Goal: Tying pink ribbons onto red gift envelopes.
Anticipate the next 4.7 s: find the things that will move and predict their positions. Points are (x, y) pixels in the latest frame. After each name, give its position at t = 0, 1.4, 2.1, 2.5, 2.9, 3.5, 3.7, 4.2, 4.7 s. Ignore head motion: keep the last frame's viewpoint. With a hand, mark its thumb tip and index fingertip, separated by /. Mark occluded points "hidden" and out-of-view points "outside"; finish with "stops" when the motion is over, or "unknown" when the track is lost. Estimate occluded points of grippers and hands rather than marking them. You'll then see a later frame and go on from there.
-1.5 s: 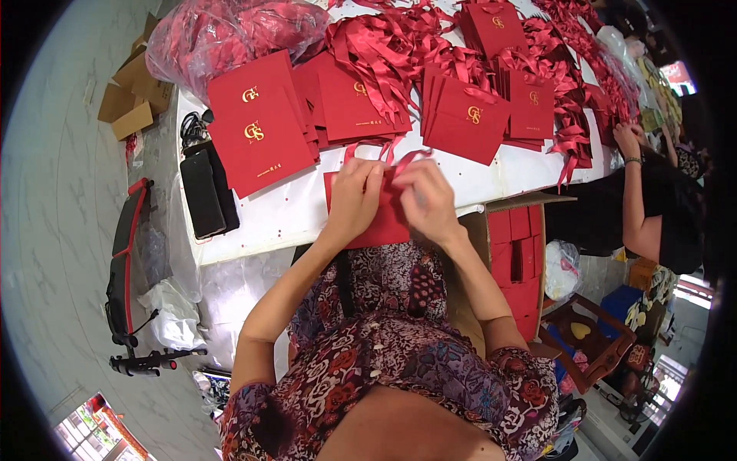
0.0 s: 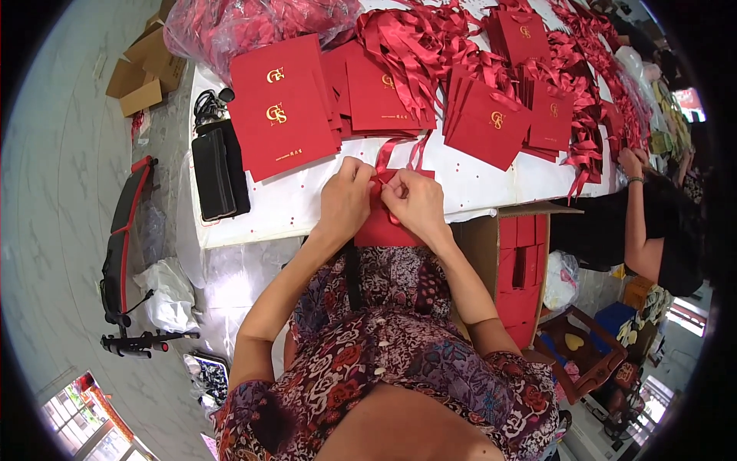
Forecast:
red gift bag with gold logo: (391, 210) (405, 205) (394, 215) (400, 224) (399, 224) (400, 220) (403, 212) (423, 214) (479, 142)
pink satin ribbon: (390, 201) (392, 198) (407, 220) (402, 217) (403, 218) (409, 217) (414, 209) (437, 180) (489, 123)
left hand: (370, 184)/(369, 173) (378, 184)/(373, 175) (387, 194)/(385, 187) (389, 178)/(374, 175) (393, 164)/(381, 157) (401, 165)/(396, 162) (401, 167)/(400, 158) (416, 197)/(412, 177) (433, 152)/(422, 123)
right hand: (387, 187)/(395, 191) (384, 187)/(391, 187) (392, 169)/(388, 169) (432, 146)/(434, 147) (415, 162)/(425, 159) (406, 163)/(405, 160) (420, 156)/(419, 154) (460, 124)/(461, 120) (484, 158)/(524, 141)

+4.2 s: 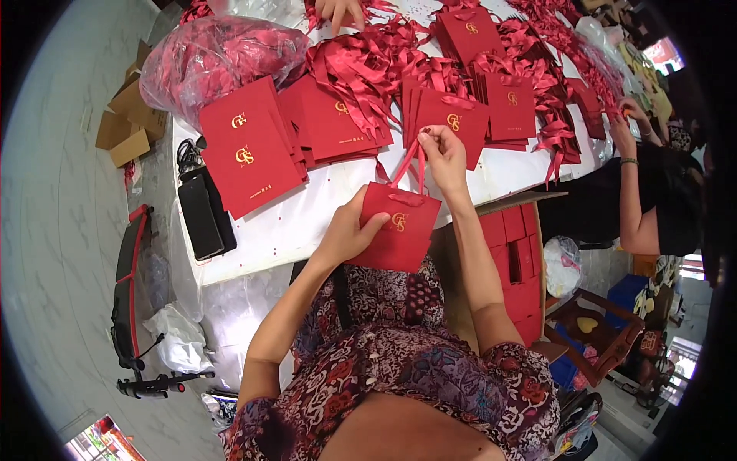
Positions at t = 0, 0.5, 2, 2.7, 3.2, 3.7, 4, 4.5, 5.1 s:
red gift bag with gold logo: (394, 228) (434, 149) (443, 133) stops
red gift bag with gold logo: (341, 120) (341, 120) (363, 205) (359, 203) (359, 203) (362, 206) (367, 215) (367, 217) (361, 218)
pink satin ribbon: (407, 194) (442, 128) (452, 105) stops
pink satin ribbon: hidden hidden (415, 75) (373, 143) (400, 160) (395, 186) (384, 183) (383, 185) (422, 229)
left hand: (387, 214)/(381, 195) (393, 168)/(380, 142) (360, 252)/(375, 224) (392, 195)/(394, 180) (404, 193)/(411, 196) (371, 200)/(355, 166) (373, 197)/(362, 174) (374, 195)/(376, 179) (378, 203)/(382, 193)
right hand: (421, 135)/(422, 131) (448, 163)/(485, 138) (396, 97)/(401, 87) (393, 198)/(394, 187) (424, 188)/(423, 184) (402, 191)/(397, 183) (384, 184)/(386, 180) (381, 188)/(388, 183) (387, 189)/(390, 196)

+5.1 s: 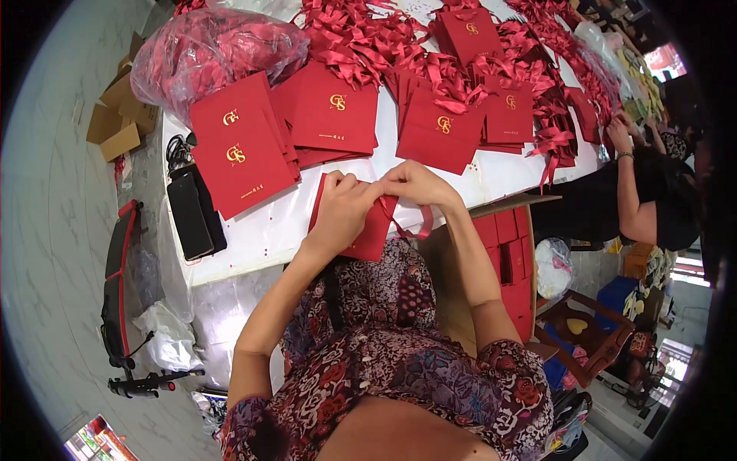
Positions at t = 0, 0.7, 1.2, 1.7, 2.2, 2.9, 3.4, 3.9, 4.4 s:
red gift bag with gold logo: (354, 218) (351, 222) (364, 222) (366, 225) (377, 221) (366, 232) stops
pink satin ribbon: (415, 229) (395, 215) (373, 191) (358, 201) (355, 204) (377, 240) (369, 229) (368, 229) (377, 232)
left hand: (371, 202)/(375, 193) (361, 190)/(349, 181) (346, 214)/(333, 187) (338, 207)/(336, 195) (345, 205)/(345, 199) (362, 210)/(362, 204) (351, 202)/(340, 199) (353, 181)/(344, 179) (361, 184)/(357, 176)
right hand: (380, 188)/(383, 195) (424, 177)/(435, 181) (379, 195)/(379, 188) (355, 203)/(360, 201) (352, 207)/(359, 206) (364, 196)/(362, 199) (386, 154)/(387, 155) (368, 176)/(375, 172) (369, 173)/(371, 173)

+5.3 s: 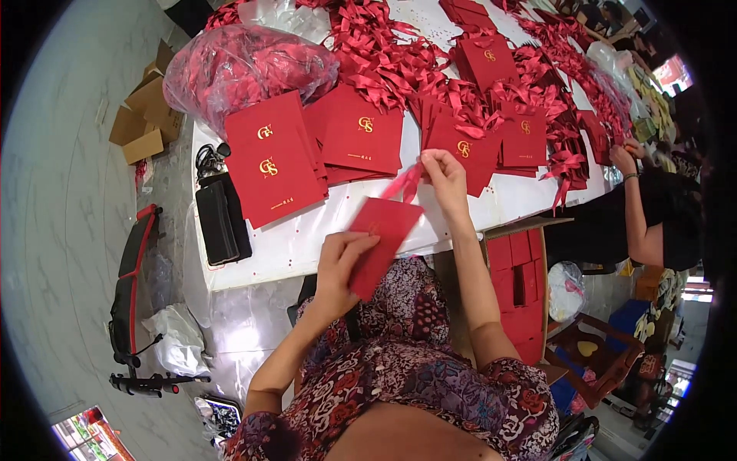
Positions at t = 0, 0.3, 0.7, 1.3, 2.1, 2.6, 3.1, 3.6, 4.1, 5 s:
pink satin ribbon: (405, 182) (389, 194) (389, 188) (387, 186) (388, 186) (384, 189) (382, 193) (382, 194) (382, 188) (376, 187)
pink satin ribbon: hidden hidden (398, 108) (401, 176) (412, 177) (412, 180) (413, 182) (414, 184) (426, 230) (408, 229)
left hand: (367, 263)/(373, 237) (372, 277)/(385, 240) (377, 274)/(389, 236) (414, 221)/(421, 220) (391, 229)/(387, 202) (388, 222)/(389, 212) (390, 231)/(395, 224) (391, 233)/(399, 230) (397, 231)/(392, 224) (412, 236)/(410, 223)
right hand: (428, 152)/(425, 151) (401, 122)/(410, 116) (395, 111)/(403, 110) (422, 223)/(427, 219) (410, 219)/(406, 213) (397, 220)/(404, 216) (406, 225)/(408, 220) (405, 228)/(401, 225) (415, 189)/(414, 187) (413, 192)/(406, 197)

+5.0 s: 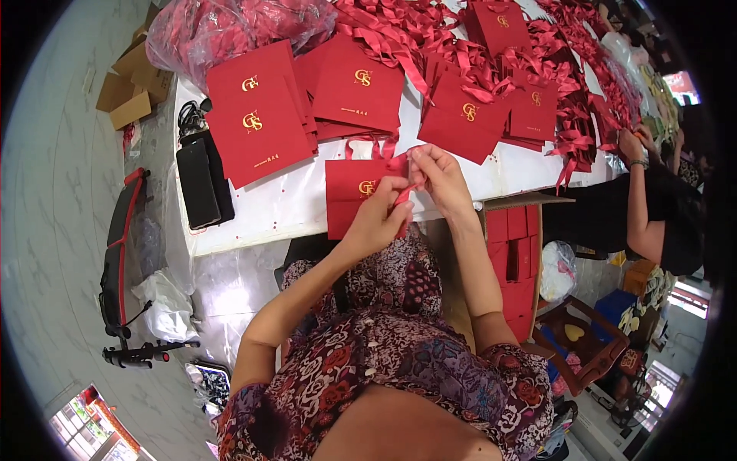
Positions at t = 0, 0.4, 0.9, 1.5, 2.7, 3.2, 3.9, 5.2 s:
red gift bag with gold logo: (365, 199) (365, 199) (377, 198) (374, 201) (387, 205) (389, 206) (380, 212) (381, 213)
pink satin ribbon: (368, 145) (368, 145) (377, 143) (374, 144) (368, 147) (371, 146) (376, 149) (390, 140)
pink satin ribbon: (404, 192) (392, 182) (414, 165) (418, 166) (400, 165) (371, 180) (383, 206) (388, 201)
left hand: (408, 201)/(406, 186) (374, 193)/(373, 189) (366, 184)/(358, 171) (356, 175)/(356, 168) (363, 185)/(358, 182) (359, 181)/(354, 177) (365, 183)/(361, 178) (379, 158)/(375, 155)
right hand: (412, 153)/(404, 158) (405, 178)/(414, 161) (377, 186)/(380, 179) (371, 178)/(377, 178) (365, 188)/(375, 186) (368, 178)/(371, 172) (365, 153)/(365, 157) (388, 155)/(389, 155)

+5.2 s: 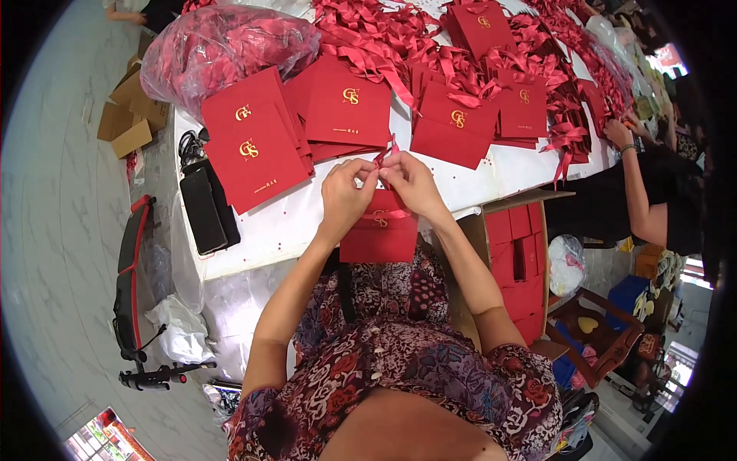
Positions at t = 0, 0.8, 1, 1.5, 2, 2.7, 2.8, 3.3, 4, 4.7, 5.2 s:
red gift bag with gold logo: (379, 227) (407, 218) (413, 217) (467, 129) (453, 125) (441, 122) (437, 121) (427, 126) (470, 145) (451, 161) (456, 167)
pink satin ribbon: (382, 154) (414, 161) (419, 165) (477, 89) hidden hidden hidden hidden hidden hidden hidden
pink satin ribbon: (387, 213) (421, 183) (427, 181) (481, 96) (458, 97) (440, 92) (436, 90) (429, 92) hidden hidden hidden
stack of red gift bags: (450, 122) (450, 122) (450, 122) (450, 122) (452, 120) (441, 118) (437, 117) (429, 119) (479, 121) (459, 131) (462, 143)
left hand: (375, 172)/(371, 170) (405, 226)/(393, 187) (408, 224)/(396, 185) (430, 127)/(416, 115) (414, 81)/(396, 69) (442, 101)/(430, 93) (439, 98)/(428, 91) (426, 99)/(420, 87) (450, 145)/(411, 112) (422, 94)/(427, 94) (433, 87)/(433, 78)
right hand: (383, 169)/(385, 168) (440, 120)/(436, 121) (445, 122)/(443, 118) (484, 152)/(497, 134) (464, 137)/(484, 129) (461, 132)/(482, 122) (459, 132)/(478, 121) (476, 112)/(483, 107) (488, 142)/(513, 98) (466, 156)/(492, 125) (472, 168)/(490, 144)

